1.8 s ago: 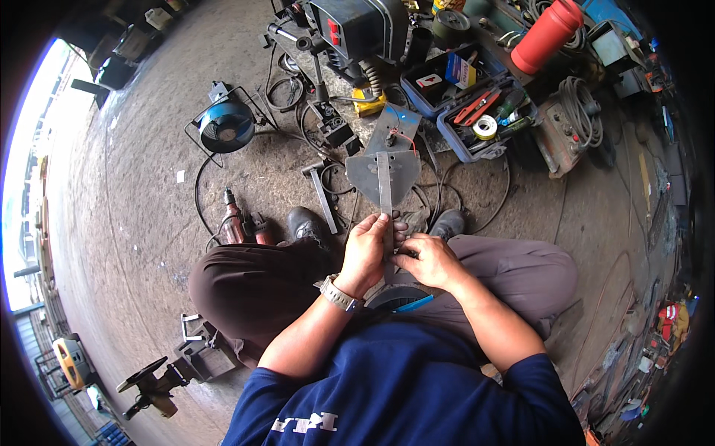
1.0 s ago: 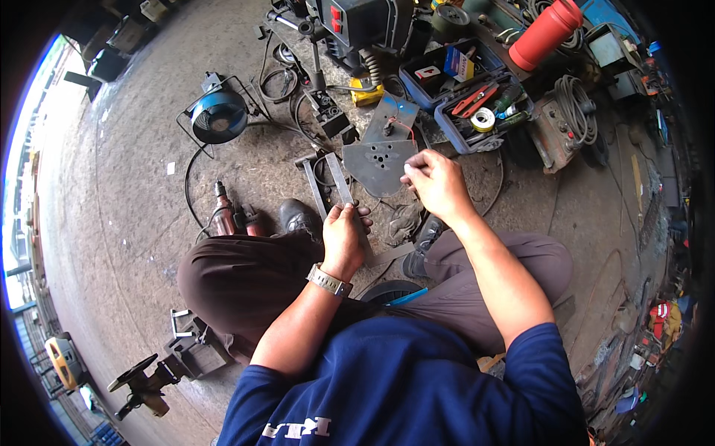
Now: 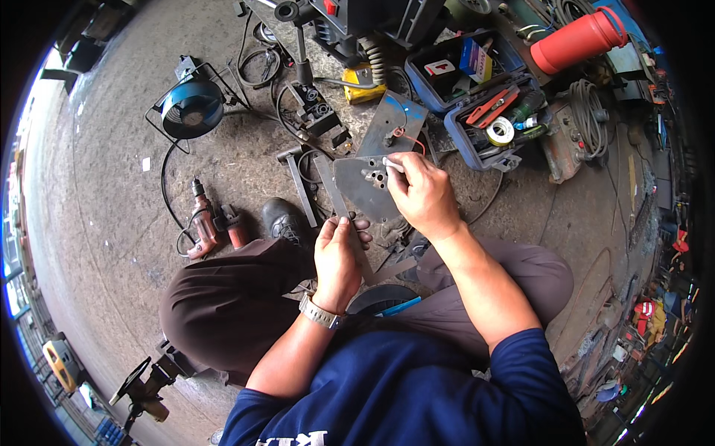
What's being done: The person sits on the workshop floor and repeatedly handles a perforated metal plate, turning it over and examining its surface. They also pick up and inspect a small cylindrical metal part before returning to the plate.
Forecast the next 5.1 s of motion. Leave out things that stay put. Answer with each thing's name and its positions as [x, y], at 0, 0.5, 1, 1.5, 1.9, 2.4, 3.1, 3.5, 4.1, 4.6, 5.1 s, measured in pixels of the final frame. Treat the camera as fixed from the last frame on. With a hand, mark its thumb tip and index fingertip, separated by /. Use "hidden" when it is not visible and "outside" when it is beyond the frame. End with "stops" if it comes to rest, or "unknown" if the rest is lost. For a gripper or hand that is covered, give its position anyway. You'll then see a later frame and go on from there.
steel L-shaped try square: [346, 221] [344, 218] [341, 220] [343, 216] [343, 217] [335, 218] [343, 227] [345, 222] [364, 220] [373, 207] [374, 207]
small white chalk stick: [393, 164] [405, 163] [416, 161] [391, 164] [391, 163] [417, 182] hidden hidden hidden hidden hidden
left hand: [345, 219]/[351, 220] [344, 218]/[351, 216] [341, 220]/[347, 220] [342, 217]/[348, 218] [342, 217]/[348, 217] [335, 215]/[341, 216] [336, 217]/[342, 216] [339, 217]/[347, 213] [339, 202]/[321, 172] [364, 225]/[362, 153] [363, 228]/[369, 155]

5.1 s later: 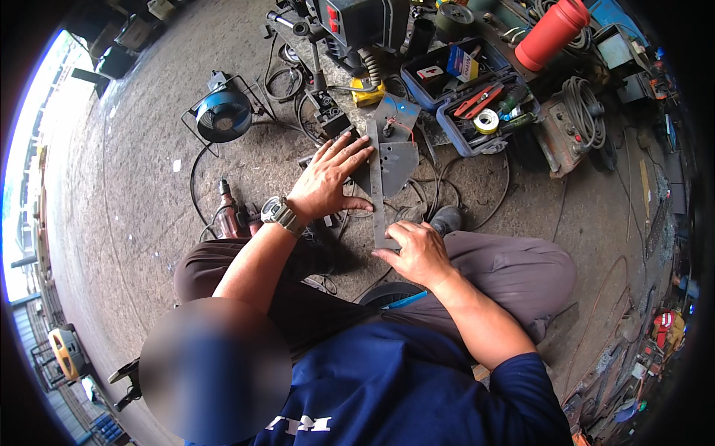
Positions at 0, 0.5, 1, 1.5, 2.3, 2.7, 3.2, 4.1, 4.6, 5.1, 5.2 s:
small white chalk stick: hidden hidden hidden hidden hidden hidden hidden [399, 216] [395, 141] [389, 145] [388, 148]
right hand: [378, 254]/[393, 239] [379, 254]/[395, 238] [380, 254]/[395, 238] [380, 254]/[393, 237] [380, 253]/[393, 238] [380, 253]/[393, 237] [380, 253]/[392, 236] [403, 224]/[402, 214] [394, 142]/[398, 139] [389, 143]/[393, 143] [389, 147]/[393, 147]

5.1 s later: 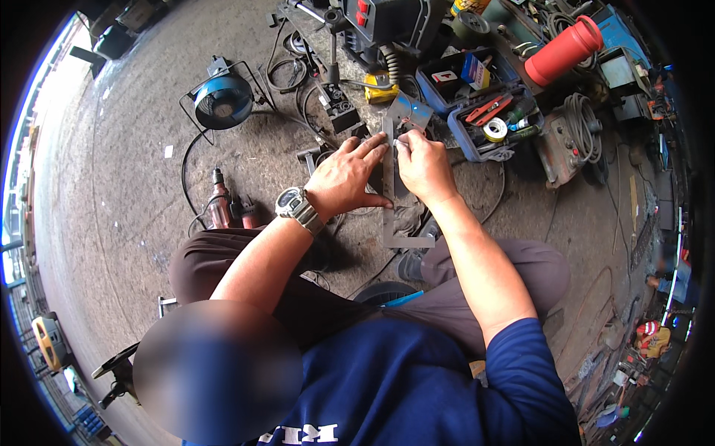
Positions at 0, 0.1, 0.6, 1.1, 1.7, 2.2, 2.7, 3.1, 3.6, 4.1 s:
small white chalk stick: [400, 144] [400, 147] [401, 165] [438, 194] hidden hidden hidden hidden hidden hidden
left hand: [387, 205]/[384, 145] [386, 205]/[384, 145] [385, 205]/[385, 146] [388, 201]/[382, 145] [388, 178]/[371, 133] [372, 157]/[350, 139] [376, 185]/[378, 190] [386, 186]/[385, 192] [382, 181]/[379, 189] [371, 180]/[384, 137]
right hand: [400, 142]/[404, 143] [401, 146]/[404, 147] [401, 165]/[404, 162] [440, 194]/[437, 185] [418, 184]/[411, 182] [386, 221]/[396, 214] [393, 244]/[405, 230] [398, 253]/[408, 232] [392, 248]/[404, 230] [380, 247]/[395, 230]

